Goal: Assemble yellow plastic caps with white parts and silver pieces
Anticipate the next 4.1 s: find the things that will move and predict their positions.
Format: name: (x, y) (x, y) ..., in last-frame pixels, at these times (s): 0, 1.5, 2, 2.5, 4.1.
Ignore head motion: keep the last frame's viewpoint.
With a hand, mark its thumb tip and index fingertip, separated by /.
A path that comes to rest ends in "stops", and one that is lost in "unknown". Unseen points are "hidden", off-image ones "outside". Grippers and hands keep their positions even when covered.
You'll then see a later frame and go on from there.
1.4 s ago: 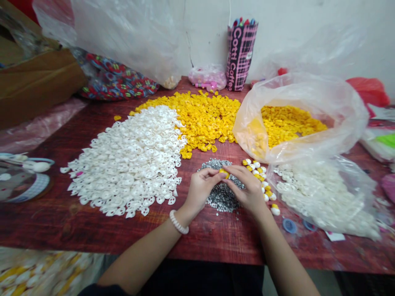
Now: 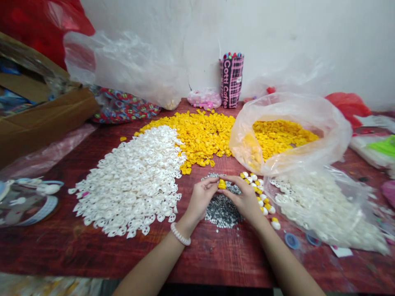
yellow plastic cap: (222, 185) (220, 185) (220, 185) (212, 179) (226, 195)
left hand: (221, 183)/(223, 178) (216, 184)/(223, 183) (216, 184)/(221, 184) (209, 179)/(213, 181) (231, 201)/(223, 194)
right hand: (223, 190)/(220, 177) (289, 189)/(288, 186) (282, 187)/(282, 187) (223, 204)/(223, 200) (231, 202)/(228, 195)

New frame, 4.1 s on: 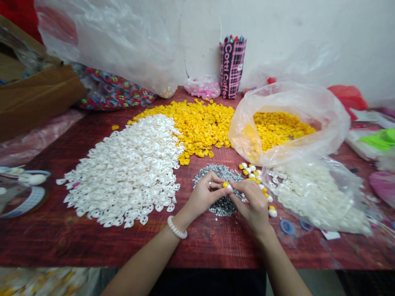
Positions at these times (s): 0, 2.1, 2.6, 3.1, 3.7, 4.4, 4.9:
left hand: (232, 190)/(223, 184) (177, 152)/(176, 149) (182, 148)/(181, 149) (197, 156)/(196, 156) (189, 169)/(187, 170) (213, 157)/(214, 155) (214, 166)/(215, 168)

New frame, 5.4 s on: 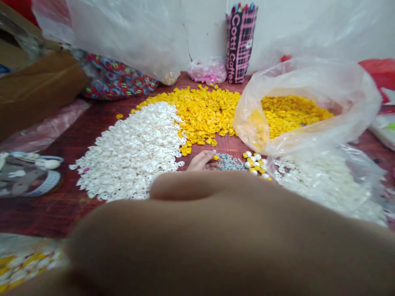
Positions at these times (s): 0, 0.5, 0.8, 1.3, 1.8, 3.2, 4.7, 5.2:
yellow plastic cap: (216, 157) (212, 153) (209, 154) (218, 157) (220, 163) (224, 163) (204, 157) (204, 155)
yellow plastic cap half: hidden hidden hidden hidden hidden hidden (197, 183) (202, 177)
left hand: (212, 154)/(214, 156) (215, 156)/(213, 150) (215, 154)/(214, 153) (218, 158)/(224, 154) (229, 168)/(230, 157) (223, 161)/(228, 160) (202, 155)/(205, 157) (200, 154)/(204, 153)

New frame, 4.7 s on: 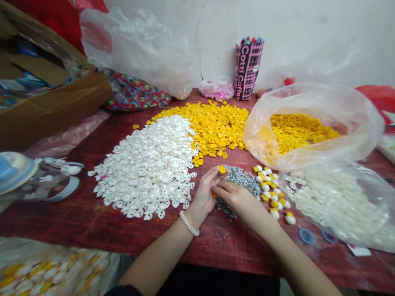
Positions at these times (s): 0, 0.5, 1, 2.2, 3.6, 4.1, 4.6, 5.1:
yellow plastic cap: (222, 170) (223, 168) (229, 172) (232, 178) (239, 181) (236, 182) (236, 184) (238, 177)
yellow plastic cap half: (215, 196) (221, 189) (230, 170) hidden hidden hidden hidden hidden
left hand: (220, 168)/(223, 170) (219, 168)/(222, 166) (229, 174)/(229, 168) (233, 179)/(235, 175) (236, 179)/(235, 184) (234, 185)/(233, 183) (231, 188)/(230, 183) (220, 177)/(218, 180)
right hand: (220, 197)/(210, 194) (226, 195)/(221, 186) (234, 174)/(228, 165) (236, 182)/(229, 172) (236, 185)/(236, 180) (237, 188)/(233, 179) (237, 192)/(232, 178) (239, 183)/(240, 176)

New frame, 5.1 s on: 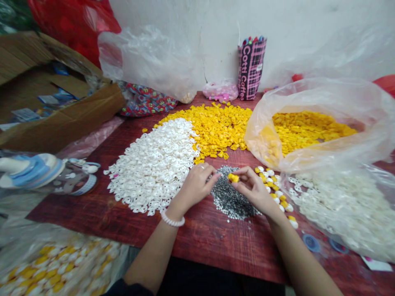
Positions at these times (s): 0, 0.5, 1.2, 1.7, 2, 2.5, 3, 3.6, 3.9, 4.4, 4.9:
yellow plastic cap: (233, 178) (239, 171) (237, 179) (235, 183) (237, 185) (233, 180) (230, 178) (216, 167) (216, 167) (221, 172) (230, 182)
flat white plastic part: hidden hidden (233, 175) (231, 181) (231, 181) (231, 180) (227, 179) (216, 171) (215, 171) hidden hidden
white plastic dome: hidden hidden hidden hidden hidden hidden hidden hidden (210, 196) (237, 181) (234, 187)
left hand: (216, 177)/(215, 180) (198, 173)/(200, 173) (231, 176)/(231, 177) (232, 178)/(232, 181) (235, 183)/(231, 186) (233, 178)/(238, 174) (227, 172)/(234, 182) (212, 164)/(222, 170) (210, 164)/(221, 169) (219, 172)/(222, 169) (236, 187)/(231, 185)
right hand: (234, 183)/(235, 177) (236, 176)/(239, 163) (231, 184)/(236, 175) (228, 188)/(235, 178) (229, 192)/(235, 181) (249, 178)/(255, 158) (300, 188)/(298, 186) (215, 200)/(207, 191) (214, 197)/(213, 190) (234, 186)/(238, 176) (236, 196)/(232, 179)

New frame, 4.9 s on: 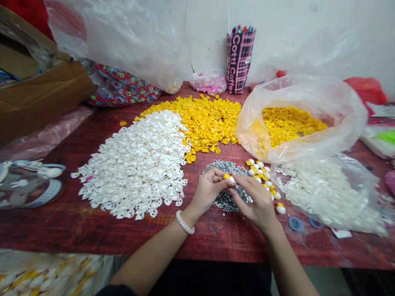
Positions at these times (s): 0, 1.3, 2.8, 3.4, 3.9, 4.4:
yellow plastic cap: hidden hidden (218, 164) (230, 175) stops
left hand: (234, 181)/(228, 180) (202, 156)/(205, 160) (215, 164)/(220, 164) (229, 173)/(233, 172) (227, 173)/(228, 171) (226, 171)/(228, 171)
right hand: (234, 190)/(230, 174) (217, 151)/(217, 148) (224, 177)/(224, 177) (233, 168)/(231, 170) (233, 171)/(227, 169) (278, 138)/(274, 134)

